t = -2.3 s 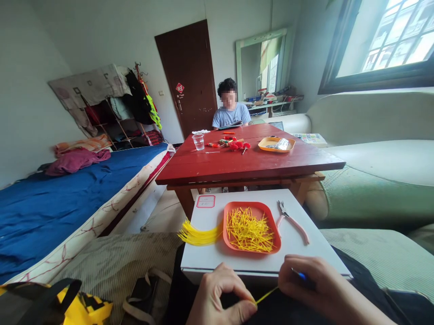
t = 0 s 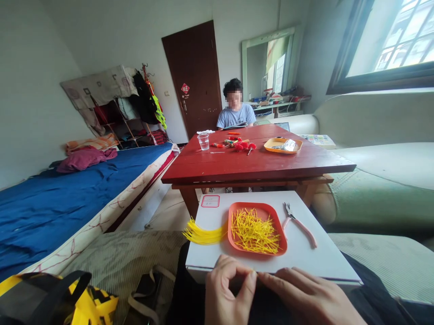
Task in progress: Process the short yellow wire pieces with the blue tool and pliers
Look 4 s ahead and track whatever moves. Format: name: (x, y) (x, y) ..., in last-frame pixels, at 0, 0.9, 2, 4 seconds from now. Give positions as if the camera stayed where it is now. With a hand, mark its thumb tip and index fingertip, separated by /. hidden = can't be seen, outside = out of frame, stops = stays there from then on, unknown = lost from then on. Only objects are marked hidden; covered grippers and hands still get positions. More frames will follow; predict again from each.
left hand: (251, 270)/(255, 286) (253, 271)/(253, 286) (254, 274)/(250, 287) (258, 276)/(250, 294)
right hand: (274, 287)/(253, 275) (266, 283)/(261, 284) (271, 287)/(262, 280) (285, 219)/(292, 221)

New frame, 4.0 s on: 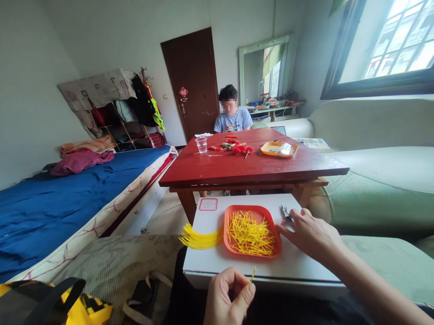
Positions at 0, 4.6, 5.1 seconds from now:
blue-handled hook tool: hidden (302, 287) (307, 294)
pink-handled pliers: (290, 218) (301, 239) (301, 239)
short yellow wire piece: hidden (272, 292) (273, 302)
right hand: (283, 222)/(290, 223) (273, 294)/(278, 305) (277, 301)/(277, 305)

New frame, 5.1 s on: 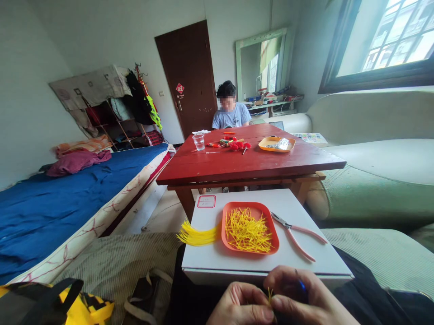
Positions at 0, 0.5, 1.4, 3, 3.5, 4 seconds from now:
blue-handled hook tool: (302, 288) (298, 283) (290, 275) hidden hidden (262, 280)
short yellow wire piece: (270, 296) (270, 297) (270, 298) (252, 280) (253, 278) (251, 274)
left hand: (274, 316)/(269, 316) (278, 317)/outside (272, 305)/(270, 301) (254, 285)/(252, 283) (252, 274)/(253, 291) (249, 272)/(250, 289)

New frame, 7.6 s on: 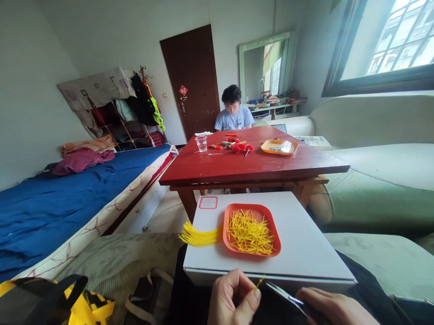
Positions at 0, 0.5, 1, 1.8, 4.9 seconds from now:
blue-handled hook tool: hidden hidden (361, 240) hidden (296, 285)
pink-handled pliers: hidden hidden (344, 225) (291, 228) (297, 233)
short yellow wire piece: (259, 283) (256, 287) (254, 291) (247, 241) hidden

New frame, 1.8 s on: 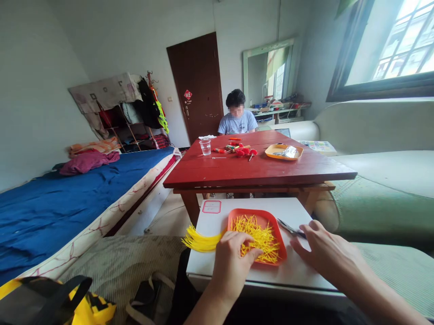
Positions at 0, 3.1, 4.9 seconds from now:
pink-handled pliers: (298, 234) (305, 240) (305, 240)
left hand: (252, 250)/(251, 245) (277, 309)/(275, 309) (273, 305)/(286, 304)
right hand: (297, 234)/(300, 235) (280, 300)/(279, 307) unknown

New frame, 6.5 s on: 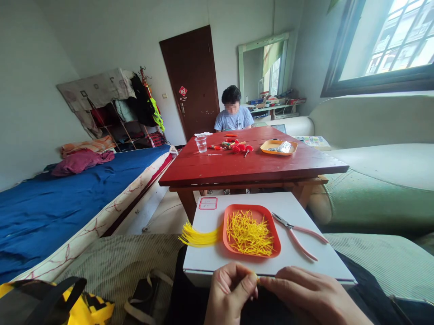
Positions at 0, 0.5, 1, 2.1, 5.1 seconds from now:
blue-handled hook tool: hidden (261, 271) (266, 278) (267, 279) hidden
pink-handled pliers: (298, 234) (298, 234) (298, 234) (298, 234) (300, 262)
short yellow wire piece: (257, 278) (248, 260) (253, 272) (252, 275) (256, 274)
left hand: (258, 273)/(257, 291) (245, 262)/(249, 274) (249, 271)/(249, 287) (258, 283)/(250, 278) (246, 279)/(251, 294)
right hand: (277, 290)/(256, 286) (262, 277)/(253, 266) (263, 285)/(256, 281) (269, 287)/(261, 278) (300, 272)/(299, 280)

